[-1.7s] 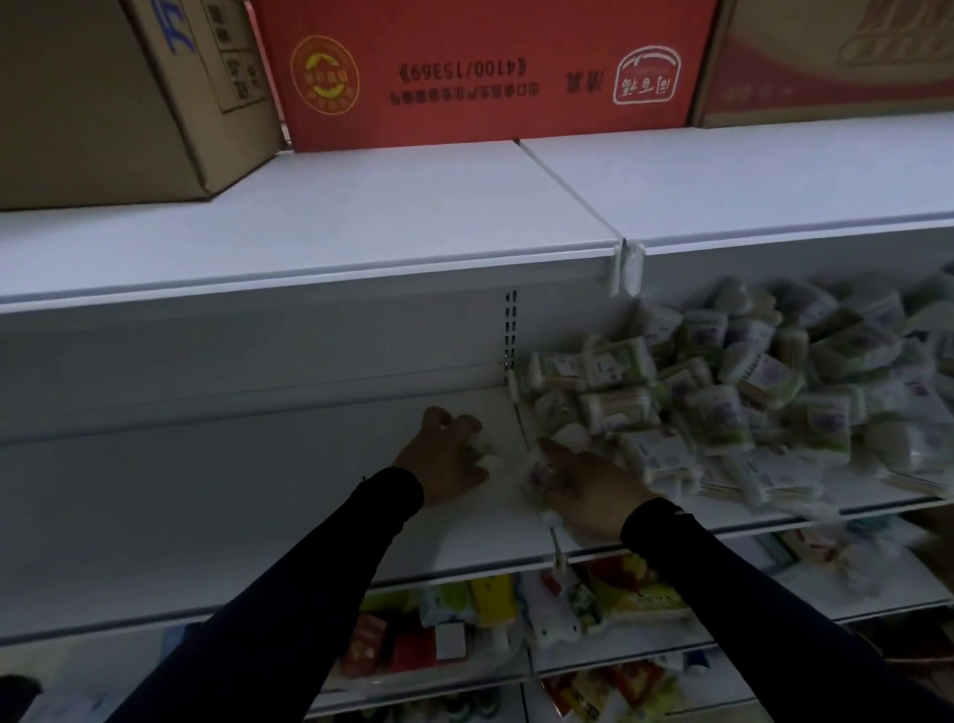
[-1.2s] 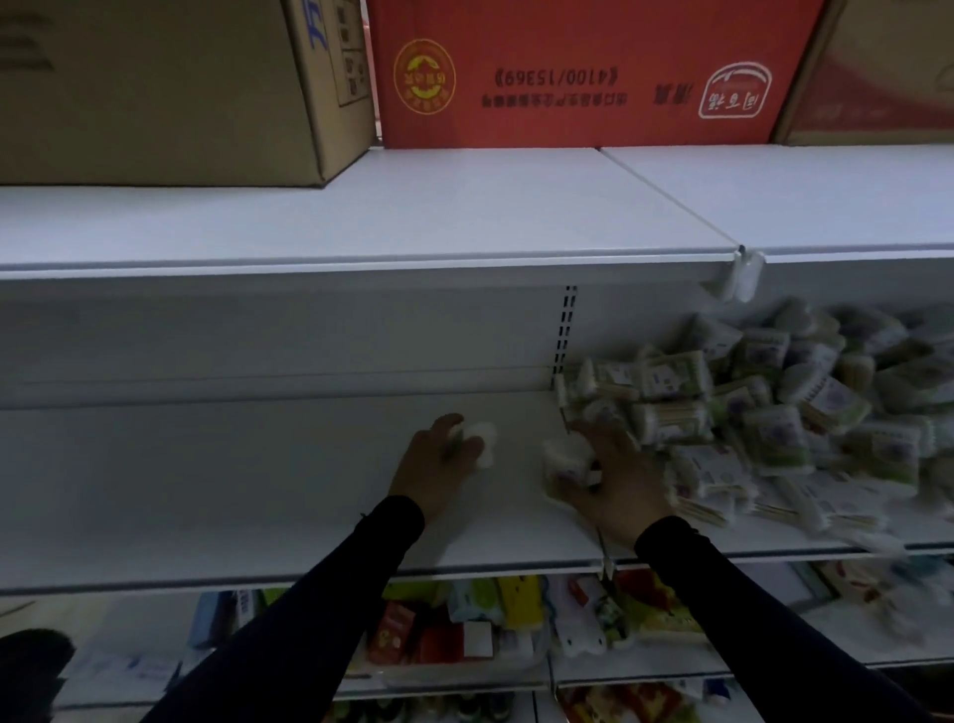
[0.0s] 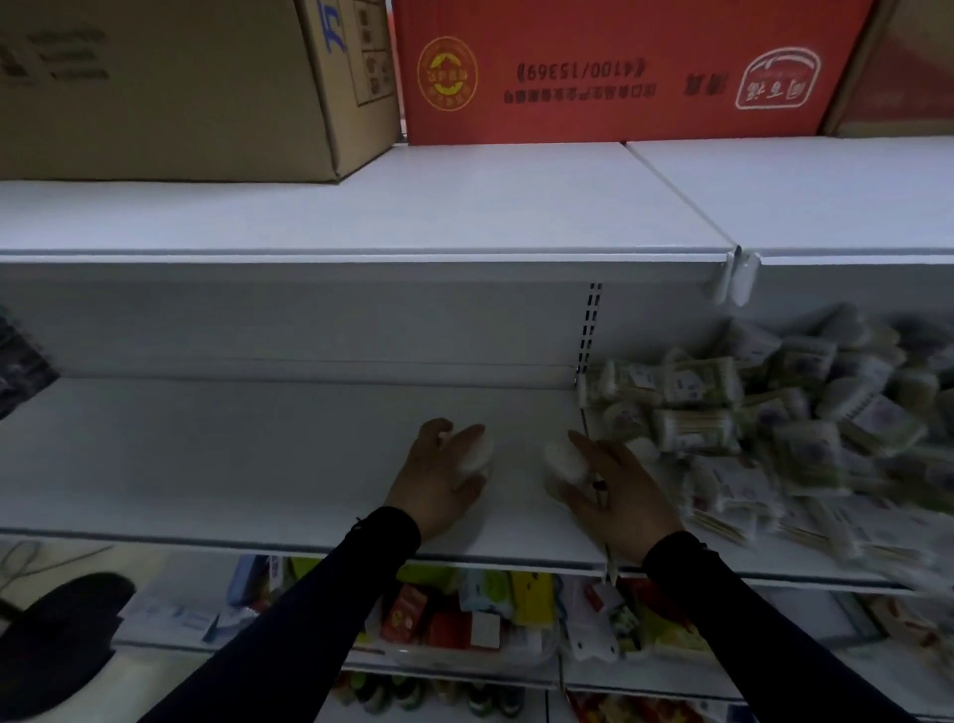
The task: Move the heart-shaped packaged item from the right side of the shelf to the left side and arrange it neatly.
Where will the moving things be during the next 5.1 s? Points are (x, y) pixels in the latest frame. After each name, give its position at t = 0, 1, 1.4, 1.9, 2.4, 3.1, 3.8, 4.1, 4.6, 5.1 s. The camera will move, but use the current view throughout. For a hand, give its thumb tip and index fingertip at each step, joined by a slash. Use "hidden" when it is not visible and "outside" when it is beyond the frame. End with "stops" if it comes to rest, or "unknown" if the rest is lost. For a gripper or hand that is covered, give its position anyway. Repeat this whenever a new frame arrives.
heart-shaped cotton swab box: (471, 453) outside outside outside (41, 369) (61, 358) (61, 358) (61, 366) stops
heart-shaped cotton swab box: (565, 465) (116, 469) (60, 410) (76, 415) (97, 374) (107, 358) stops
left hand: (482, 469)/(476, 421) outside outside outside/(6, 378) (47, 382)/(41, 361) (65, 371)/(60, 360) (61, 378)/(60, 362) outside/(5, 342) outside/(28, 384) (220, 553)/(287, 503)
right hand: (560, 483)/(572, 428) (96, 489)/(126, 437) (36, 429)/(75, 384) (61, 429)/(95, 389) (74, 395)/(124, 357) (81, 376)/(128, 357) (79, 381)/(133, 362) (61, 374)/(101, 346) (27, 440)/(111, 399) outside

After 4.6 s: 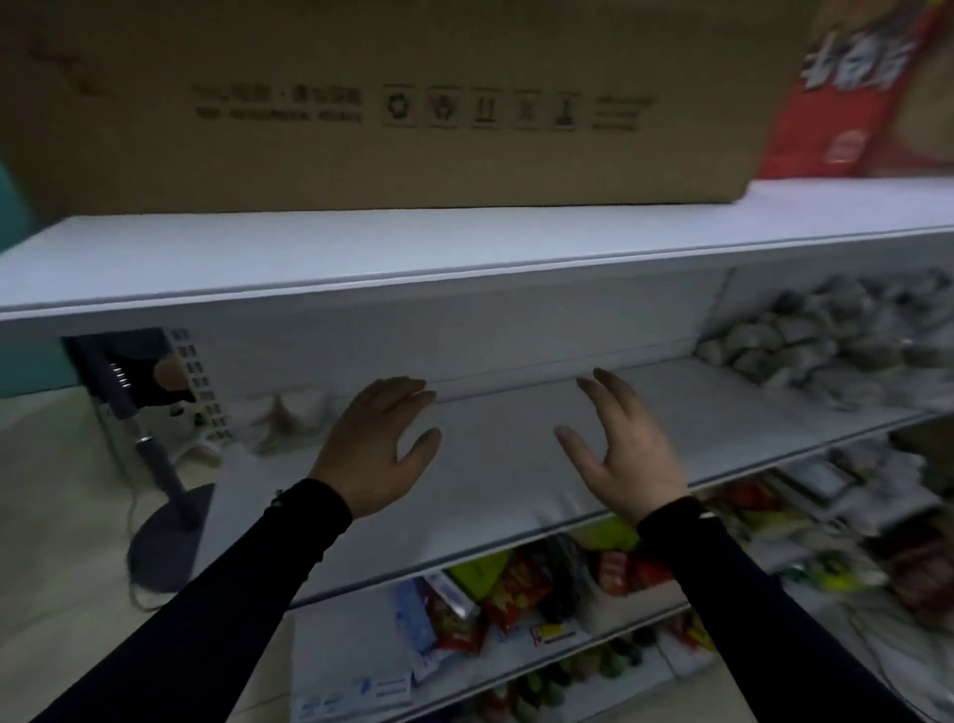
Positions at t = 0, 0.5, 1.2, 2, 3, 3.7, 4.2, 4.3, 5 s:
heart-shaped cotton swab box: hidden hidden (846, 315) (831, 320) (755, 370) (584, 483) (393, 556) (346, 556) (265, 481)
heart-shaped cotton swab box: hidden hidden (854, 343) (872, 349) (780, 342) (644, 419) (467, 463) (428, 465) (367, 464)
left hand: (437, 430)/(429, 404) (792, 440)/(748, 420) (848, 359)/(822, 341) (828, 333)/(810, 304) (748, 361)/(715, 347) (596, 483)/(548, 481) (402, 524)/(342, 543) (362, 525)/(292, 529) (276, 489)/(269, 446)
right hand: (562, 424)/(578, 385) outside outside (880, 359)/(874, 335) (808, 350)/(787, 321) (670, 429)/(640, 389) (476, 473)/(452, 429) (436, 475)/(414, 433) (361, 478)/(362, 432)

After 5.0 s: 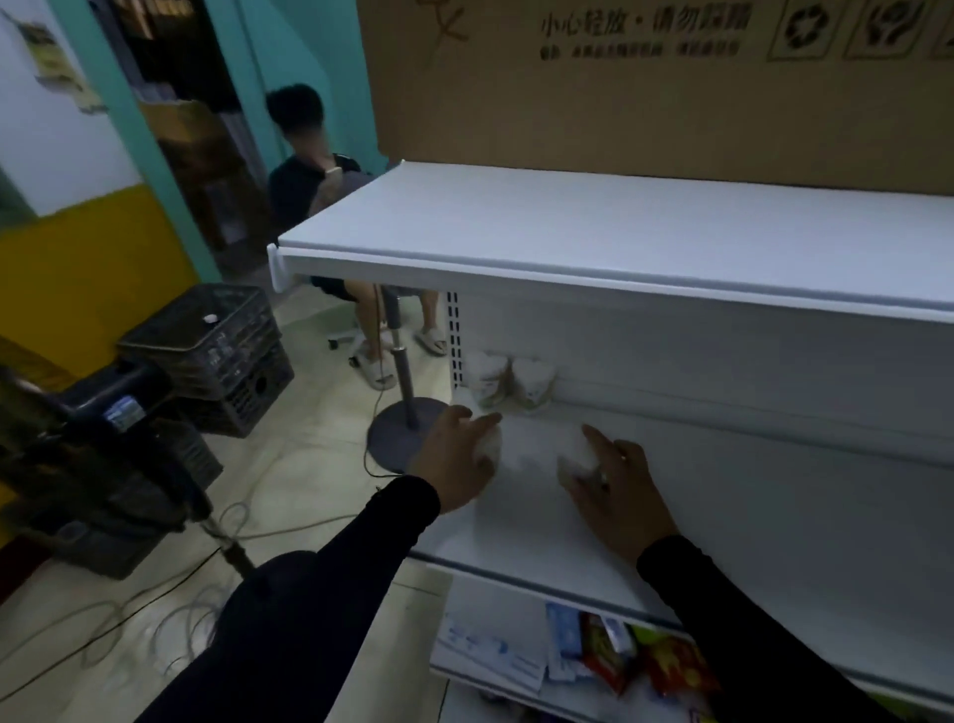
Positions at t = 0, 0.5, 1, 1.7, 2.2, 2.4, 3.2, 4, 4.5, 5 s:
heart-shaped cotton swab box: (483, 443) (467, 432) (478, 395) stops
heart-shaped cotton swab box: (580, 467) (542, 441) (529, 404) stops
left hand: (489, 453)/(494, 409) (484, 452)/(466, 410) (493, 411)/(474, 381) (488, 409)/(471, 374) (492, 381)/(477, 352) (566, 401)/(558, 367) outside outside outside outside
right hand: (569, 478)/(584, 429) (522, 463)/(564, 416) (507, 423)/(542, 394) (508, 424)/(548, 391) (607, 433)/(647, 393) (714, 467)/(769, 417) outside outside outside outside

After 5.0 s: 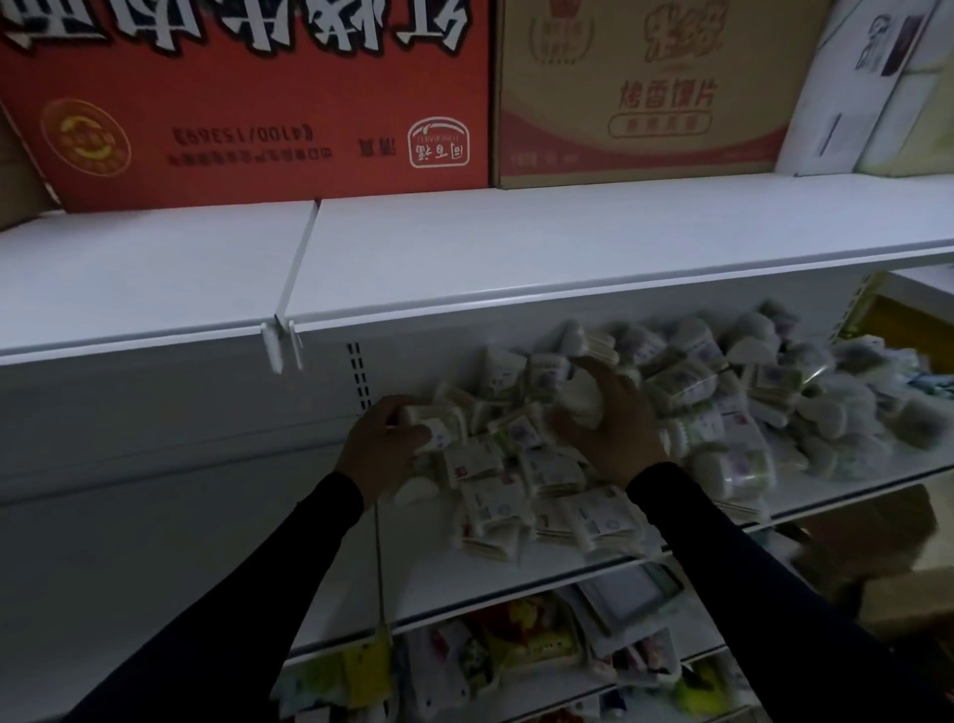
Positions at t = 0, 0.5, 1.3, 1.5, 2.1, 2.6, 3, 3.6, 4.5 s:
heart-shaped cotton swab box: (432, 428) (274, 488) outside outside outside outside outside outside outside
heart-shaped cotton swab box: (580, 397) (397, 461) outside outside outside outside outside outside hidden
left hand: (425, 432)/(422, 407) (257, 485)/(238, 465) outside outside outside outside outside outside outside
right hand: (549, 416)/(573, 360) (382, 462)/(408, 442) outside outside outside outside outside outside outside

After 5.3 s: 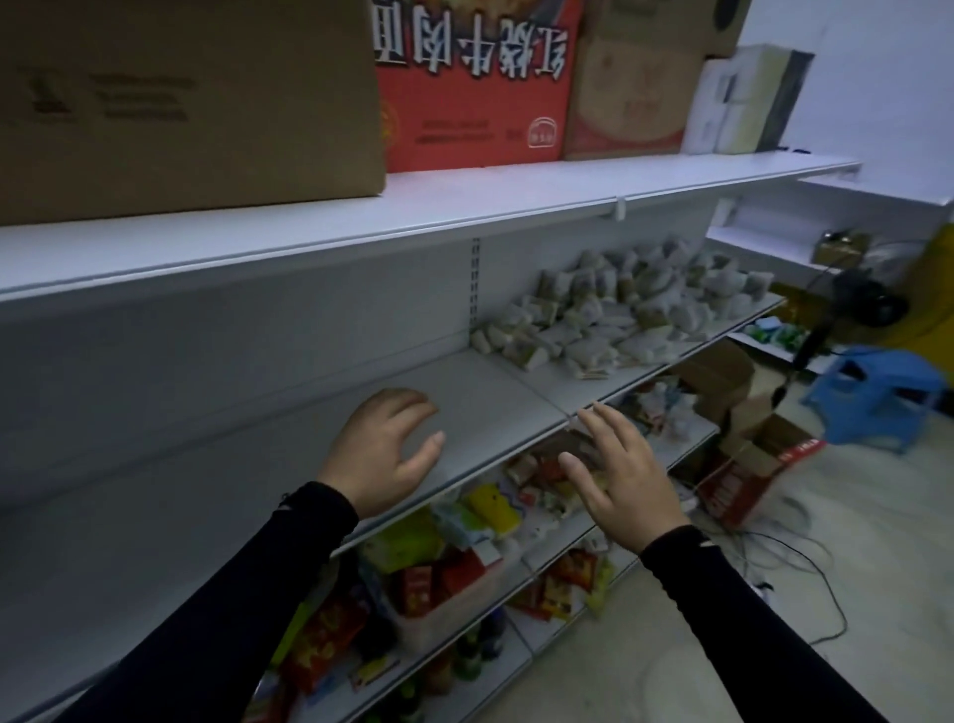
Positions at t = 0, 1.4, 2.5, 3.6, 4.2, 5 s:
heart-shaped cotton swab box: hidden (515, 320) (468, 340) outside outside outside
heart-shaped cotton swab box: hidden (585, 312) (543, 316) (100, 572) outside outside
left hand: (440, 436)/(429, 424) (527, 339)/(504, 321) (478, 348)/(458, 331) outside outside outside
right hand: (567, 453)/(576, 412) (592, 321)/(583, 299) (548, 307)/(534, 315) (96, 599)/(66, 548) outside outside

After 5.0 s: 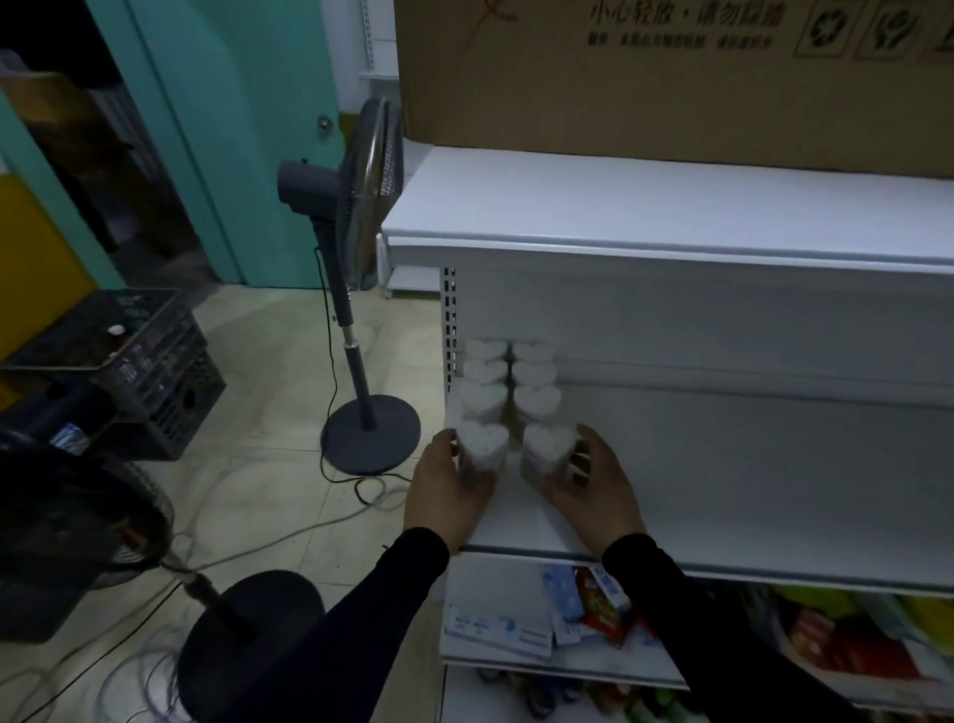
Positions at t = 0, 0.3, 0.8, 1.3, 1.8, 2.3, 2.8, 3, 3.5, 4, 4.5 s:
left hand: (497, 466)/(473, 438) (492, 457)/(469, 430) (495, 448)/(470, 421) (477, 421)/(461, 387) (749, 455)/(724, 428) outside outside outside outside outside outside
right hand: (528, 473)/(562, 427) (521, 461)/(551, 427) (525, 458)/(548, 435) (590, 452)/(618, 407) (917, 516)/(936, 462) outside outside outside outside outside outside

